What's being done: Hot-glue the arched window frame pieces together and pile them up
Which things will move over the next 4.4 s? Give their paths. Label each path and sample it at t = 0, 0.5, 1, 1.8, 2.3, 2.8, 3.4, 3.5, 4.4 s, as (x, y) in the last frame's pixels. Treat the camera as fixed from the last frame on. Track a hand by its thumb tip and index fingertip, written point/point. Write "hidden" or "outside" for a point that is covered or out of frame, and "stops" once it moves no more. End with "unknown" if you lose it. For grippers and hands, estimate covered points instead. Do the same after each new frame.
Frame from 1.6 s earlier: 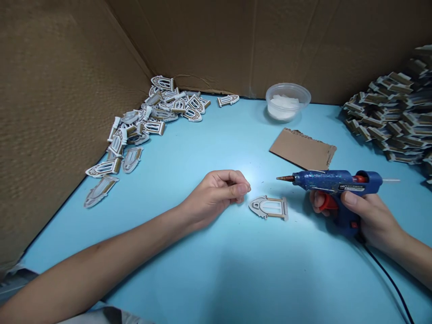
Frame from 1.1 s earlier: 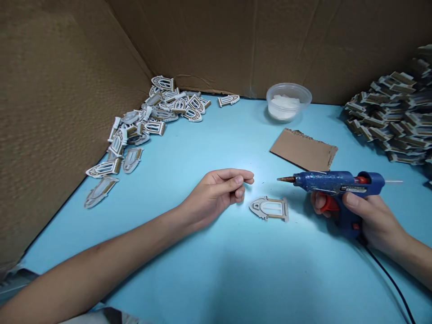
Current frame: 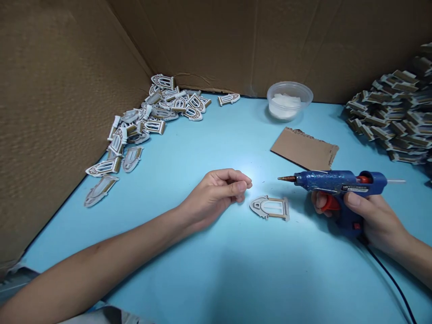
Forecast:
blue hot glue gun: (342, 187) (343, 187) (342, 188) (341, 188) (323, 213) (314, 216) stops
white arched window frame piece: (270, 208) (270, 208) (273, 208) (266, 209) (270, 218) (270, 214) (270, 213) (270, 214) hidden
left hand: (250, 186)/(248, 186) (249, 183)/(253, 175) (258, 221)/(275, 211) (247, 203)/(273, 197) (261, 218)/(264, 196) (261, 218)/(262, 198) (263, 223)/(262, 199) (263, 223)/(262, 199) unknown
right hand: (339, 195)/(320, 203) (341, 194)/(319, 201) (340, 195)/(318, 200) (339, 194)/(320, 203) (315, 225)/(318, 228) (307, 225)/(318, 231) (306, 223)/(317, 229) stops

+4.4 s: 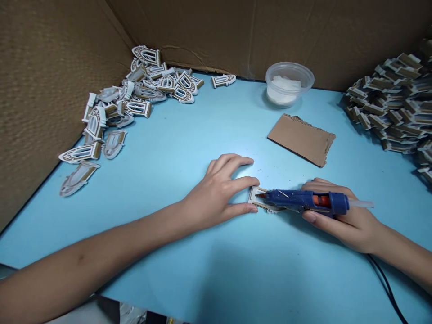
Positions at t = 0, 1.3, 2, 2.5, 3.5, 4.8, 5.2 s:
blue hot glue gun: (306, 201) (307, 201) (308, 201) (308, 202) (310, 161) (313, 179) (313, 179)
white arched window frame piece: hidden (266, 201) (266, 201) (266, 201) (260, 203) outside hidden
right hand: (299, 211)/(309, 215) (300, 211)/(311, 215) (299, 210)/(310, 215) (300, 209)/(309, 214) (312, 177)/(321, 160) (417, 137)/(398, 119) (402, 138)/(383, 120)

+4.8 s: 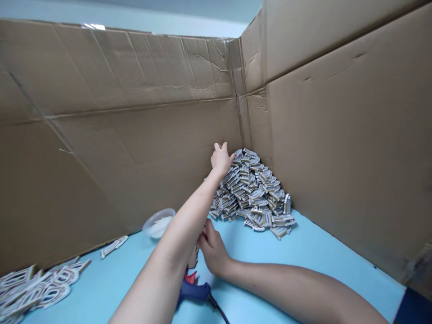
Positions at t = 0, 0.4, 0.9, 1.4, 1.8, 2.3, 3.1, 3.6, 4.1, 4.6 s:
left hand: (236, 153)/(227, 144) (188, 215)/(188, 199) outside outside outside outside outside outside outside (166, 221)/(164, 216)
right hand: (195, 233)/(194, 225) (197, 233)/(194, 226) (183, 250)/(183, 244) (90, 301)/(89, 290) outside outside outside outside outside outside

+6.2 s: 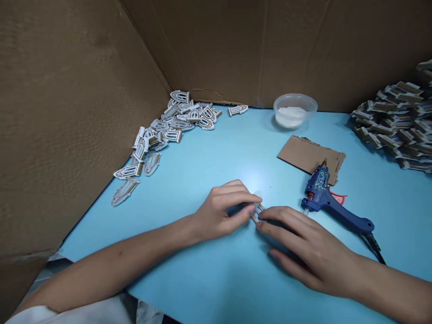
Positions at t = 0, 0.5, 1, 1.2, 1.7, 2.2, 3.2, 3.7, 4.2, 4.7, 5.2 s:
blue hot glue gun: (325, 195) (325, 195) (325, 195) (325, 195) (325, 195) (325, 195) (320, 191) (311, 217) (307, 219) (333, 204) (329, 210)
white arched window frame piece: (258, 212) (255, 221) (256, 211) (256, 212) (256, 210) (254, 209) (266, 217) (264, 218) (263, 216) (264, 217) (264, 221)
small translucent window pane: (257, 198) (257, 209) (256, 211) (256, 213) (256, 211) (255, 210) hidden hidden hidden hidden hidden
left hand: (257, 211)/(266, 207) (253, 211)/(267, 207) (256, 206)/(253, 208) (254, 203)/(252, 205) (254, 205)/(257, 207) (253, 205)/(258, 199) (259, 222)/(265, 214) (263, 231)/(263, 205) (262, 227)/(264, 206) (260, 230)/(266, 210) (260, 233)/(272, 209)
right hand: (276, 251)/(256, 231) (276, 258)/(257, 238) (273, 257)/(257, 240) (273, 255)/(261, 242) (276, 249)/(266, 246) (275, 250)/(266, 246) (342, 211)/(343, 204) (305, 233)/(304, 232) (300, 227)/(312, 237) (333, 211)/(322, 227) (327, 220)/(320, 229)

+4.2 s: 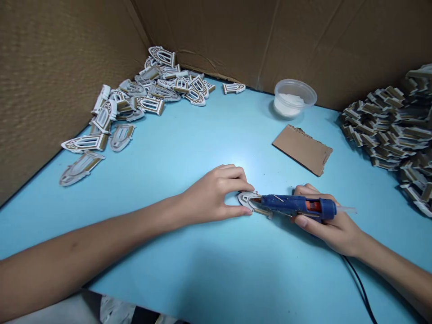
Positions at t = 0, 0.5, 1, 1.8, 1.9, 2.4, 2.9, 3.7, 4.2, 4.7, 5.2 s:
blue hot glue gun: (297, 206) (325, 193) (321, 199) (295, 207) (296, 206) (296, 206) (294, 206) (312, 209) (331, 184) (333, 186) (315, 197)
white arched window frame piece: (255, 203) (257, 204) (256, 208) (255, 206) (255, 205) (255, 205) (255, 205) (255, 205) (261, 207) (251, 214) (262, 207)
left hand: (254, 214)/(256, 193) (252, 217)/(258, 197) (252, 219)/(265, 197) (252, 213)/(258, 197) (252, 213)/(258, 196) (253, 213)/(259, 196) (253, 213)/(259, 196) (254, 216)/(259, 197) (239, 209)/(271, 206) (236, 201)/(260, 202) (248, 207)/(260, 191)
right hand: (291, 213)/(299, 223) (326, 200)/(310, 214) (318, 208)/(307, 216) (289, 215)/(306, 223) (290, 214)/(308, 223) (289, 214)/(307, 222) (290, 214)/(307, 222) (312, 220)/(294, 223) (333, 187)/(310, 203) (333, 191)/(307, 203) unknown

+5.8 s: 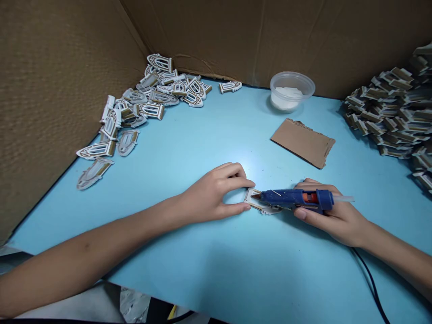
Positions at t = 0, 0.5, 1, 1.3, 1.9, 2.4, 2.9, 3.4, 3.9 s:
blue hot glue gun: (296, 200) (297, 199) (297, 200) (298, 200) (296, 201) (297, 199) (318, 176) (305, 163) (323, 180)
white arched window frame piece: (262, 202) (261, 201) (261, 202) (261, 202) (261, 203) (261, 202) (261, 203) (255, 195) (421, 108)
left hand: (251, 206)/(257, 188) (252, 209)/(257, 188) (252, 209)/(257, 189) (252, 209)/(257, 189) (252, 209)/(257, 189) (252, 209)/(257, 189) (249, 206)/(257, 189) (247, 198)/(253, 186) (427, 128)/(386, 115)
right hand: (290, 208)/(296, 214) (290, 209)/(292, 211) (290, 209)/(293, 211) (290, 209)/(292, 211) (289, 208)/(293, 212) (290, 209)/(292, 211) (306, 185)/(312, 180) (306, 178)/(308, 160) (301, 191)/(327, 145)

